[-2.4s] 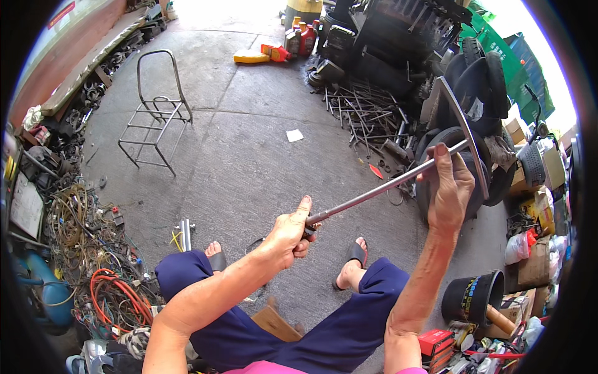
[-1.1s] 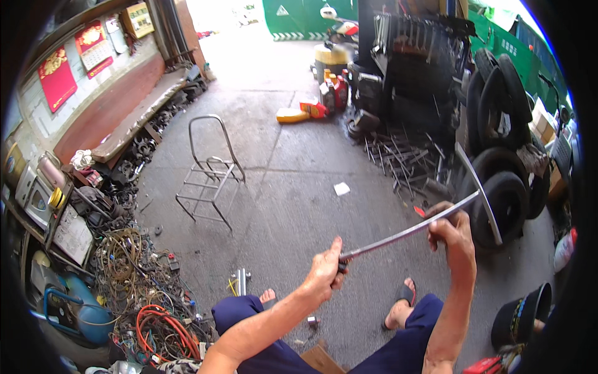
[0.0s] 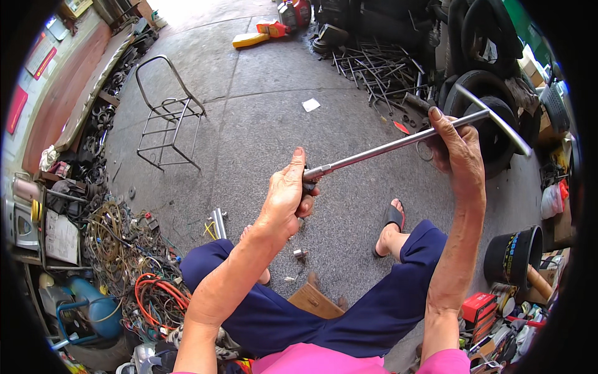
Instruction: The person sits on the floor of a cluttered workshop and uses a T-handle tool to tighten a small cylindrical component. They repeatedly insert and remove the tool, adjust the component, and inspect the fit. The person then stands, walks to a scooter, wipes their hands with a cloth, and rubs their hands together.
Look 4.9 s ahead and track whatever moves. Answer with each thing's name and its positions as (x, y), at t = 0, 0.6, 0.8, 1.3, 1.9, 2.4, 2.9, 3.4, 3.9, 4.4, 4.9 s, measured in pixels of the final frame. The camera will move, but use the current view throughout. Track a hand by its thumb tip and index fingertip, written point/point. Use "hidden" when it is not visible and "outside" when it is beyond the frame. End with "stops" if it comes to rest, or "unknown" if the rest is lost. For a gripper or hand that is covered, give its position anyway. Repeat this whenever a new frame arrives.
T-handle socket wrench: (402, 142) (402, 143) (410, 139) (425, 138) (370, 146) (358, 151) (376, 161) (434, 141) (423, 142) (415, 138) (409, 133)
small cylindrical component with copper terminals: (307, 185) (310, 186) (310, 185) (309, 177) (332, 182) (325, 180) (306, 159) (309, 162) (315, 174) (315, 181) (305, 179)
left hand: (297, 147)/(315, 177) (300, 147)/(316, 177) (301, 144)/(317, 176) (296, 145)/(316, 173) (326, 158)/(340, 170) (319, 155)/(339, 167) (290, 141)/(314, 154) (299, 141)/(315, 160) (307, 152)/(321, 171) (313, 153)/(324, 183) (305, 150)/(315, 180)
right hand: (437, 113)/(433, 138) (445, 119)/(431, 127) (461, 111)/(441, 119) (487, 111)/(471, 120) (344, 158)/(340, 148) (329, 164)/(329, 160) (362, 137)/(354, 165) (481, 109)/(458, 112) (498, 115)/(470, 110) (480, 112)/(459, 101) (461, 118)/(453, 106)

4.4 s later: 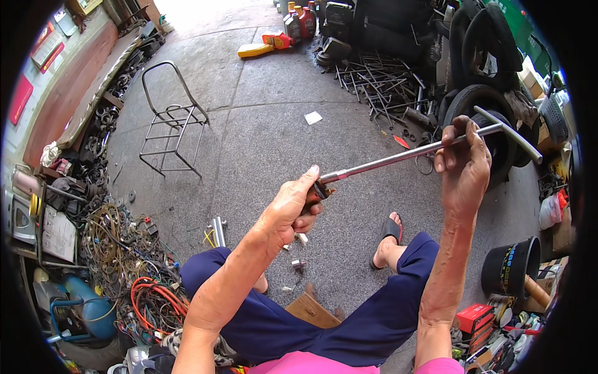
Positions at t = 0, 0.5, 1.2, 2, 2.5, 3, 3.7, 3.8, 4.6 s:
T-handle socket wrench: (413, 152) (407, 148) (403, 148) (407, 152) (402, 152) (403, 151) (398, 148) (405, 144) (404, 153)
small cylindrical component with copper terminals: (316, 193) (306, 191) (304, 189) (306, 191) (297, 187) (302, 190) (297, 180) (294, 177) (291, 179)
left hand: (315, 166)/(324, 194) (307, 163)/(316, 192) (303, 163)/(313, 190) (305, 164)/(313, 193) (296, 160)/(307, 189) (302, 163)/(311, 193) (289, 153)/(298, 178) (285, 150)/(295, 175) (290, 152)/(295, 178)
right hand: (476, 127)/(456, 117) (457, 133)/(450, 121) (451, 132)/(440, 122) (451, 135)/(440, 125) (442, 137)/(431, 127) (441, 134)/(430, 127) (446, 132)/(434, 129) (457, 131)/(444, 127) (458, 139)/(441, 129)

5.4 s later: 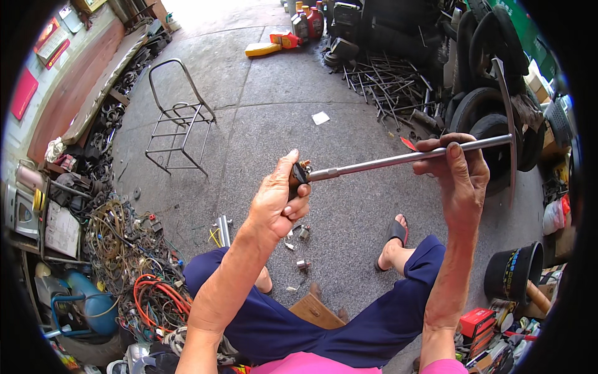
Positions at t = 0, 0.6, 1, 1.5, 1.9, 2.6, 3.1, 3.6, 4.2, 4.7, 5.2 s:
T-handle socket wrench: (413, 156) (414, 155) (420, 153) (424, 158) (425, 160) (415, 163) (427, 177) (433, 196) (460, 156) (388, 212) (359, 222)
small cylindrical component with copper terminals: (297, 178) (310, 177) (315, 181) (317, 191) (316, 187) (312, 182) (307, 189) (327, 203) (253, 161) (262, 158) (250, 158)
left hand: (292, 151)/(300, 173) (303, 155)/(315, 171) (307, 161)/(315, 174) (316, 167)/(330, 186) (312, 159)/(329, 179) (309, 155)/(322, 174) (311, 162)/(325, 184) (332, 181)/(342, 212) (264, 135)/(265, 157) (272, 130)/(266, 155) (251, 133)/(253, 151)
right hand: (459, 147)/(444, 137) (456, 140)/(446, 135) (461, 145)/(449, 131) (460, 147)/(452, 128) (457, 147)/(450, 142) (510, 152)/(484, 127) (523, 171)/(509, 132) (536, 187)/(519, 162) (534, 173)/(533, 108) (530, 210)/(553, 142) (484, 260)/(490, 236)

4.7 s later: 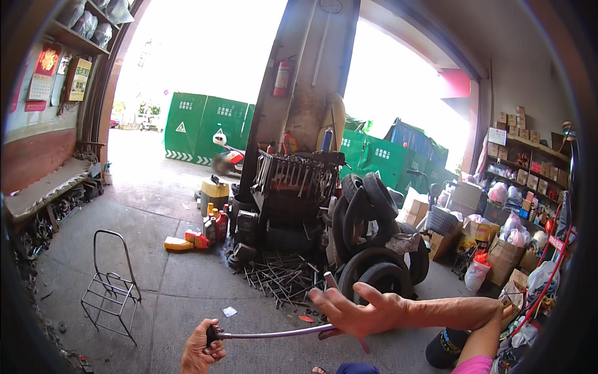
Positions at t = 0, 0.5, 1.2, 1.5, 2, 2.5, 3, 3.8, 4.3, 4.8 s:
T-handle socket wrench: (278, 334) (272, 343) (276, 349) (277, 350) (303, 335) (275, 371) (277, 358) (287, 372) (289, 366) (291, 371)
small cylindrical component with copper terminals: (211, 335) (204, 334) (200, 334) (205, 333) (185, 324) (191, 336) (189, 331) hidden hidden hidden
left hand: (215, 320)/(214, 333) (204, 320)/(206, 331) (197, 318)/(203, 331) (204, 316)/(211, 328) (170, 306)/(188, 310) (179, 308)/(195, 329) (175, 308)/(189, 323) outside outside outside
right hand: (331, 319)/(326, 299) (327, 340)/(319, 332) (340, 346)/(334, 341) (339, 356)/(337, 347) (358, 356)/(355, 358) outside outside (307, 365)/outside (316, 358)/(315, 367) (318, 362)/(317, 369)

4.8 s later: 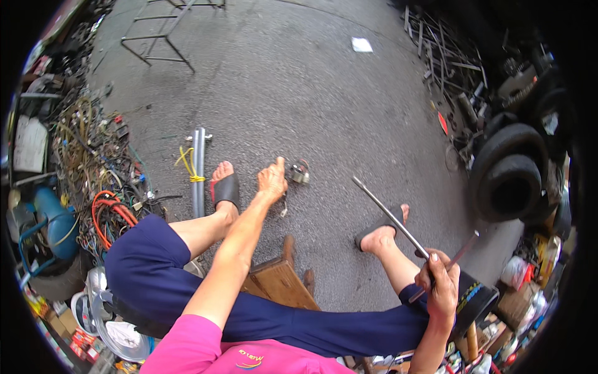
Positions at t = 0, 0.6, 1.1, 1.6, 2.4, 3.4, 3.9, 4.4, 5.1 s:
T-handle socket wrench: (395, 221) (403, 200) (387, 187) (390, 215) (482, 83) hidden hidden hidden hidden
small metal part with wire and connector: (298, 174) (290, 217) hidden hidden hidden hidden hidden hidden hidden
left hand: (280, 179)/(278, 165) (288, 209)/(288, 211) (18, 213)/(32, 209) (224, 225)/(229, 186) (361, 204)/(372, 189) (264, 134)/(225, 119) unknown
right hand: (437, 254)/(423, 255) (442, 218)/(433, 240) (434, 201)/(422, 210) (413, 228)/(409, 236) (508, 101)/(500, 106) outside unknown

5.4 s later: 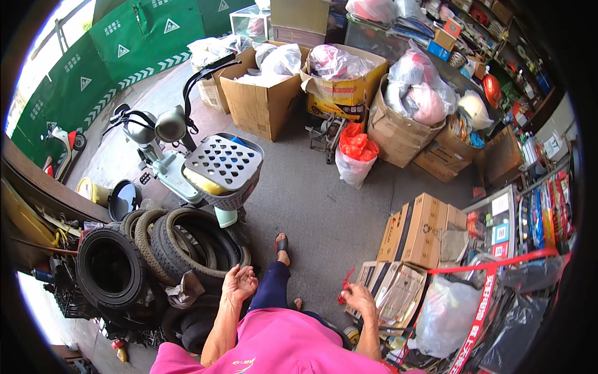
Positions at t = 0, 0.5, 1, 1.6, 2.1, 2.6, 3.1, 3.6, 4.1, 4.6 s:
left hand: (238, 264)/(247, 265) (262, 128)/(270, 132) (226, 56)/(235, 53) (210, 48)/(214, 43) (209, 45)/(211, 45) (200, 55)/(201, 55) (176, 84)/(179, 84) (132, 94)/(134, 93) (128, 82)/(129, 82) (110, 98)/(111, 97)
right hand: (344, 291)/(350, 287) (363, 224)/(364, 226) (382, 178)/(384, 182) (287, 92)/(288, 95) (267, 91)/(270, 92) (259, 80)/(262, 82) (245, 79)/(249, 81) (203, 73)/(206, 74) (193, 73)/(197, 72) (136, 89)/(138, 90)

